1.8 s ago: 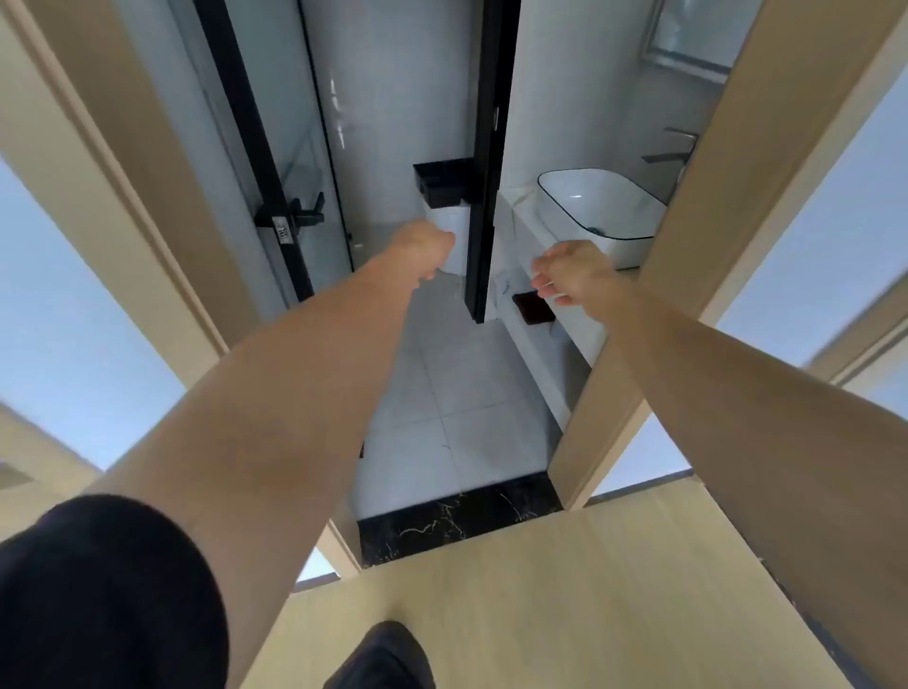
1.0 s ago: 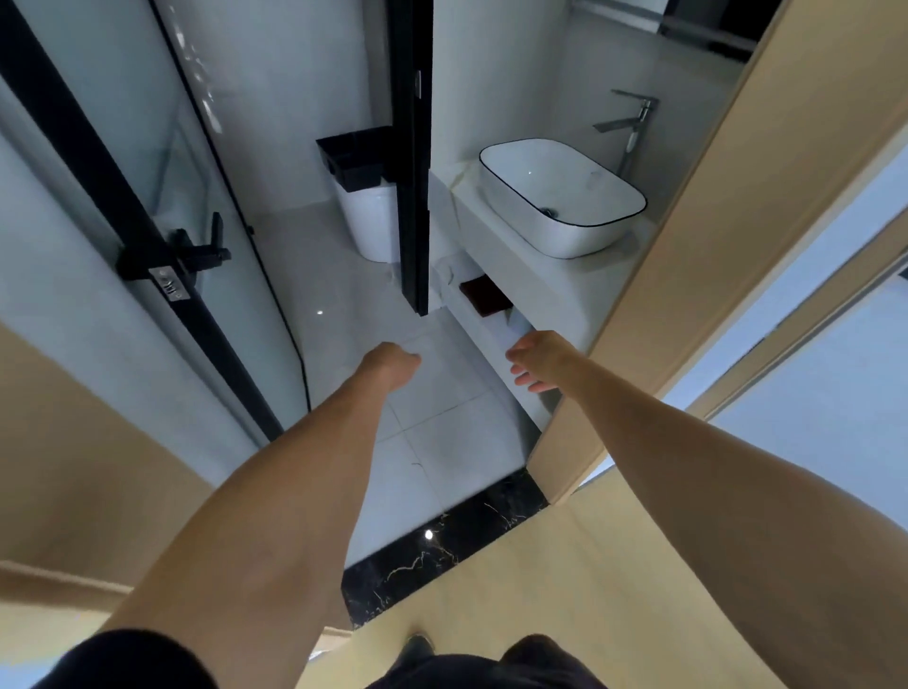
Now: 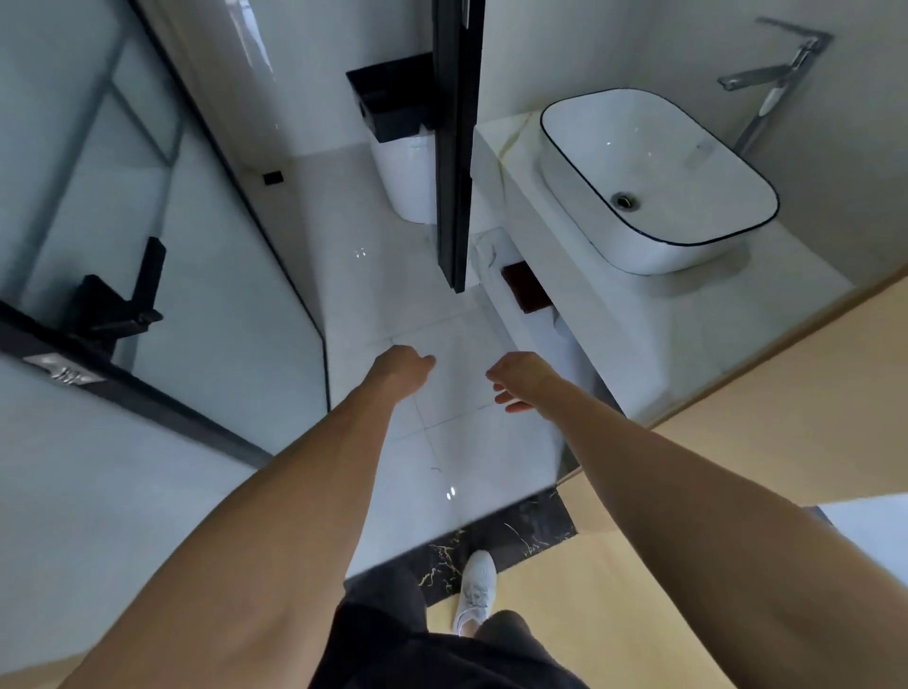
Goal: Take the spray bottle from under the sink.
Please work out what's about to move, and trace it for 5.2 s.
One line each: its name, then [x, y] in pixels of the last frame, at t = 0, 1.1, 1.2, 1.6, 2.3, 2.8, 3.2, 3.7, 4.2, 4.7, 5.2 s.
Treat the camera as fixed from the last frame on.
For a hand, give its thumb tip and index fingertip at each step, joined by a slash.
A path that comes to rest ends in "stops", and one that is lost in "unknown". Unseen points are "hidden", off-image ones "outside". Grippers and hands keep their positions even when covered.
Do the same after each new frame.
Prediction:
white spray bottle with green trigger: [563, 328] [563, 328] [563, 328] [563, 328] [576, 309] [573, 314] [563, 327] [498, 317] [423, 281] [406, 84] outside
left hand: [430, 357]/[415, 372] [482, 293]/[475, 286] [491, 297]/[485, 289] [512, 313]/[511, 305] [502, 311]/[505, 304] [524, 316]/[529, 310] [536, 310]/[549, 318] [466, 293]/[489, 311] [388, 267]/[410, 278] [387, 92]/[389, 82] outside
right hand: [489, 375]/[493, 377] [493, 315]/[513, 311] [497, 320]/[517, 316] [530, 334]/[548, 334] [561, 305]/[599, 307] [559, 312]/[589, 310] [553, 322]/[577, 321] [495, 314]/[507, 309] [418, 283]/[424, 272] [398, 93]/[404, 74] outside

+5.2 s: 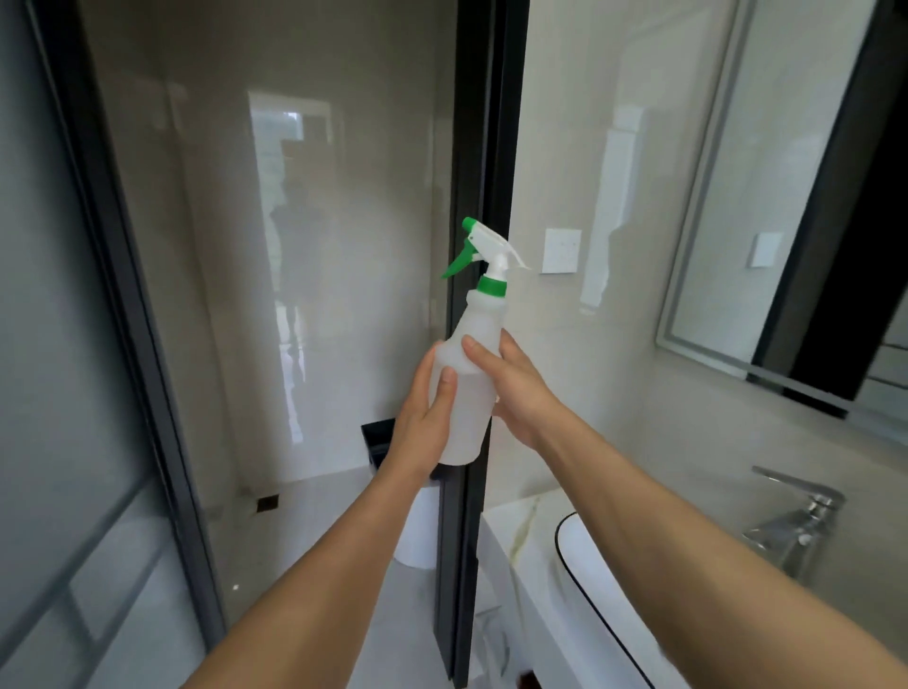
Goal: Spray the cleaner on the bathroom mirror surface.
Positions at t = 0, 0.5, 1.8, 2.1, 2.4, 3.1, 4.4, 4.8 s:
white spray bottle with green trigger: [472, 352] [593, 317] [846, 302] [836, 312] [821, 311] [813, 313] [764, 173] [716, 176]
left hand: [449, 362]/[444, 338] [572, 318]/[566, 295] [870, 151]/[895, 149] [902, 176]/outside [887, 172]/[883, 192] [874, 176]/[850, 221] [831, 105]/[809, 83] [755, 121]/[739, 112]
right hand: [462, 339]/[464, 328] [571, 282]/[582, 285] [886, 276]/outside [876, 292]/[889, 291] [859, 290]/[870, 292] [841, 296]/[870, 290] [731, 211]/[792, 167] [685, 212]/[737, 177]

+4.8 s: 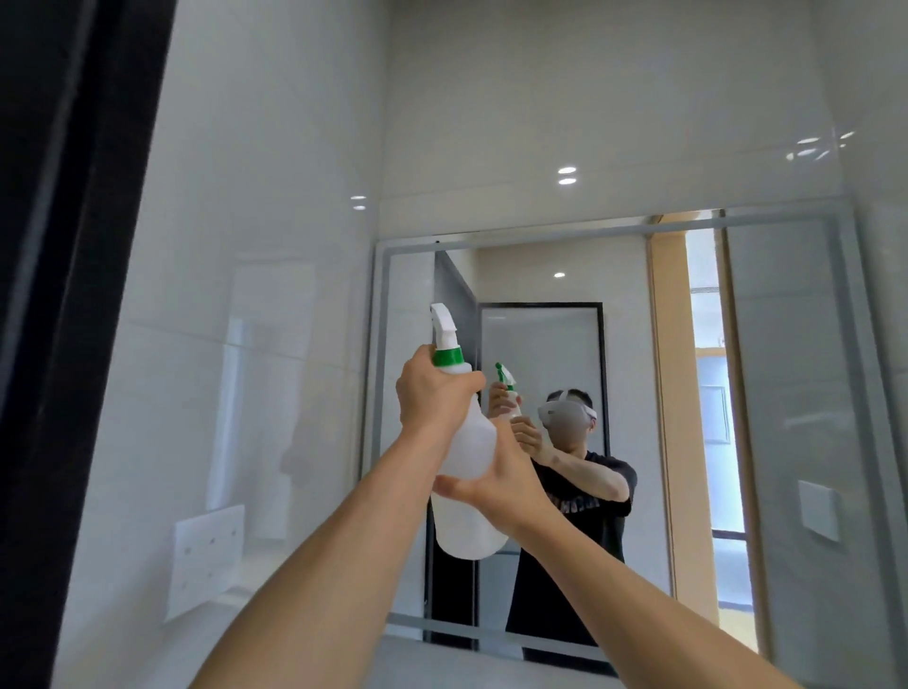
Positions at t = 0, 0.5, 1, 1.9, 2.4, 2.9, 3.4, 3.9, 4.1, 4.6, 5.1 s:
white spray bottle with green trigger: [465, 440] [518, 441] [611, 444] [833, 472] outside [880, 586] [732, 603] [573, 592] [529, 597] [441, 611] [399, 659]
left hand: [477, 378]/[457, 366] [533, 392]/[520, 367] [643, 394]/[620, 365] [881, 419]/[845, 377] outside outside/[869, 484] [767, 527]/[720, 502] [600, 521]/[574, 499] [554, 524]/[526, 499] [461, 541]/[439, 523] [419, 584]/[395, 566]
right hand: [428, 483]/[467, 434] [478, 480]/[520, 428] [571, 488]/[623, 432] [775, 508]/[846, 463] [856, 556]/outside [828, 621]/[892, 573] [692, 644]/[738, 587] [539, 637]/[580, 579] [497, 649]/[537, 585] [407, 672]/[451, 599] outside/[409, 650]

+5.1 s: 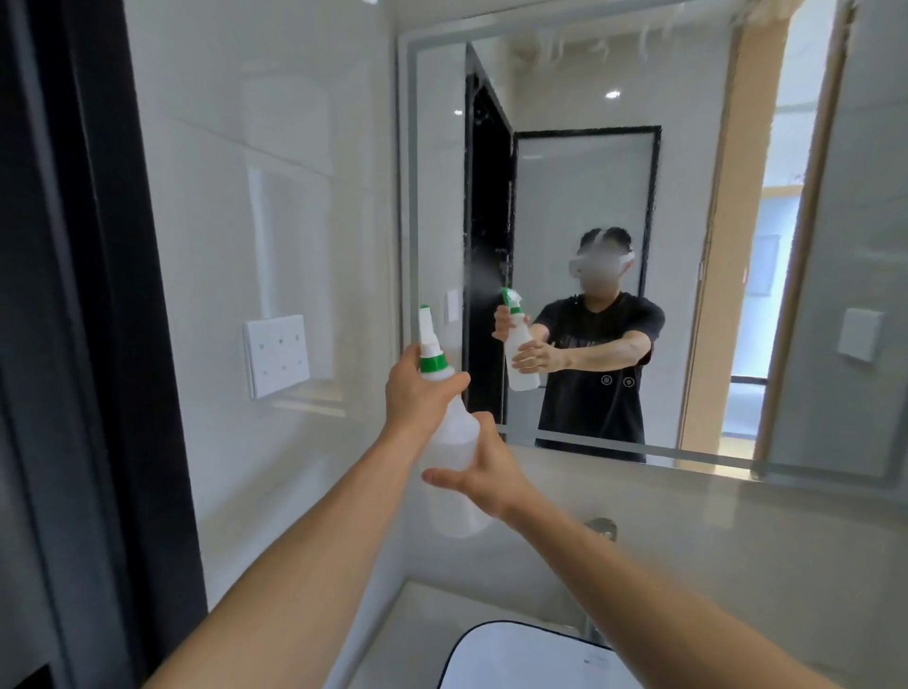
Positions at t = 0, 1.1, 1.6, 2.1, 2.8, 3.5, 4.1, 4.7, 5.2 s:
white spray bottle with green trigger: [451, 430] [528, 518] [650, 536] [817, 603] [890, 355] [784, 229] [597, 243] [488, 249] [452, 283]
left hand: [466, 376]/[444, 364] [553, 471]/[534, 451] [691, 492]/[667, 455] [867, 562]/[845, 533] outside [848, 140]/[825, 106] [623, 173]/[606, 146] [506, 179]/[486, 151] [470, 216]/[453, 195]
right hand: [423, 475]/[458, 426] [498, 554]/[541, 519] [612, 563]/[664, 535] [762, 626]/[834, 609] [823, 390]/[904, 351] [726, 278]/[793, 224] [558, 289]/[603, 232] [455, 292]/[496, 245] [419, 326]/[460, 278]

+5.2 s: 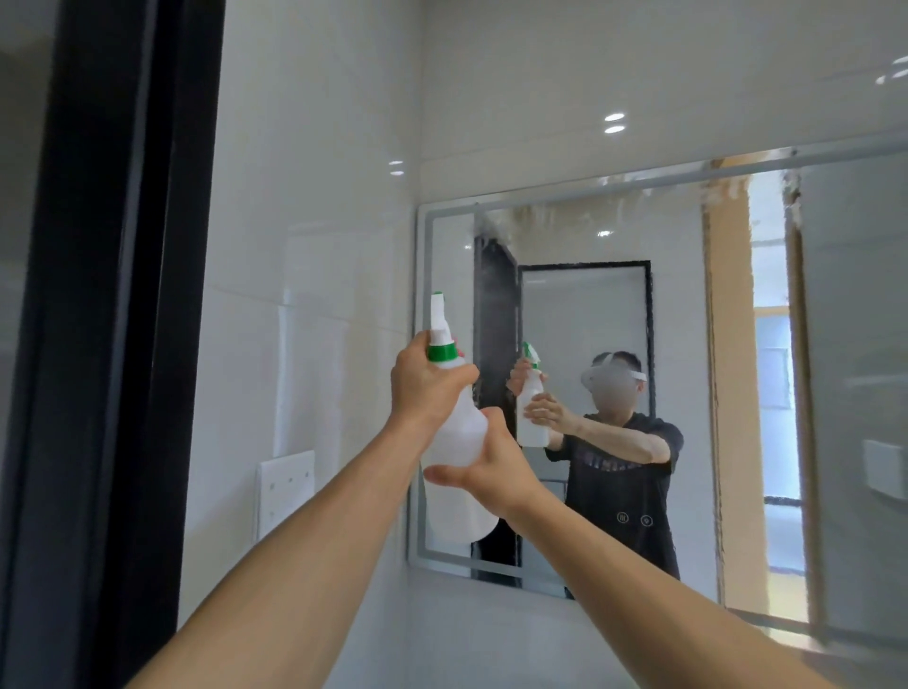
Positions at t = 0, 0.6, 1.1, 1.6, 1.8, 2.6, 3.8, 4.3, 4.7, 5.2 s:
white spray bottle with green trigger: [457, 429] [563, 479] [739, 544] outside outside [592, 589] outside outside outside outside
left hand: [473, 369]/[458, 349] [586, 419]/[572, 399] [766, 481]/[741, 455] outside outside [614, 533]/[597, 500] [458, 688]/[445, 662] outside outside outside
right hand: [425, 472]/[465, 422] [527, 519]/[569, 461] [696, 579]/[750, 528] [892, 686]/outside outside [560, 634]/[598, 578] outside outside outside outside

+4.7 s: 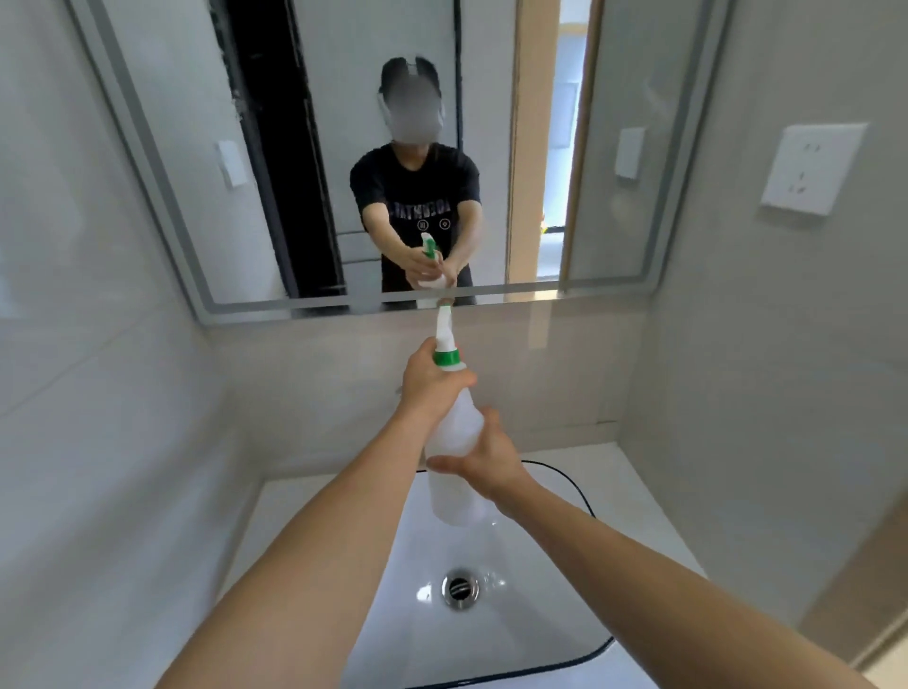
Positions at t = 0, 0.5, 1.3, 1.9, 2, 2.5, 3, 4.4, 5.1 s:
white spray bottle with green trigger: [454, 425] [587, 413] [587, 310] [370, 96] [332, 100] [326, 140] [511, 185] [701, 562] [696, 577]
left hand: [469, 381]/[460, 363] [609, 370]/[598, 349] [609, 259]/[591, 227] outside outside [344, 42]/outside [563, 105]/[528, 58] [684, 551]/[696, 556] [667, 558]/[667, 557]
right hand: [428, 461]/[467, 420] [554, 446]/[599, 412] [556, 350]/[593, 304] [342, 165]/[380, 94] [301, 171]/[344, 102] [298, 204]/[341, 140] [477, 234]/[522, 172] [715, 591]/[691, 555] [724, 580]/[699, 566]

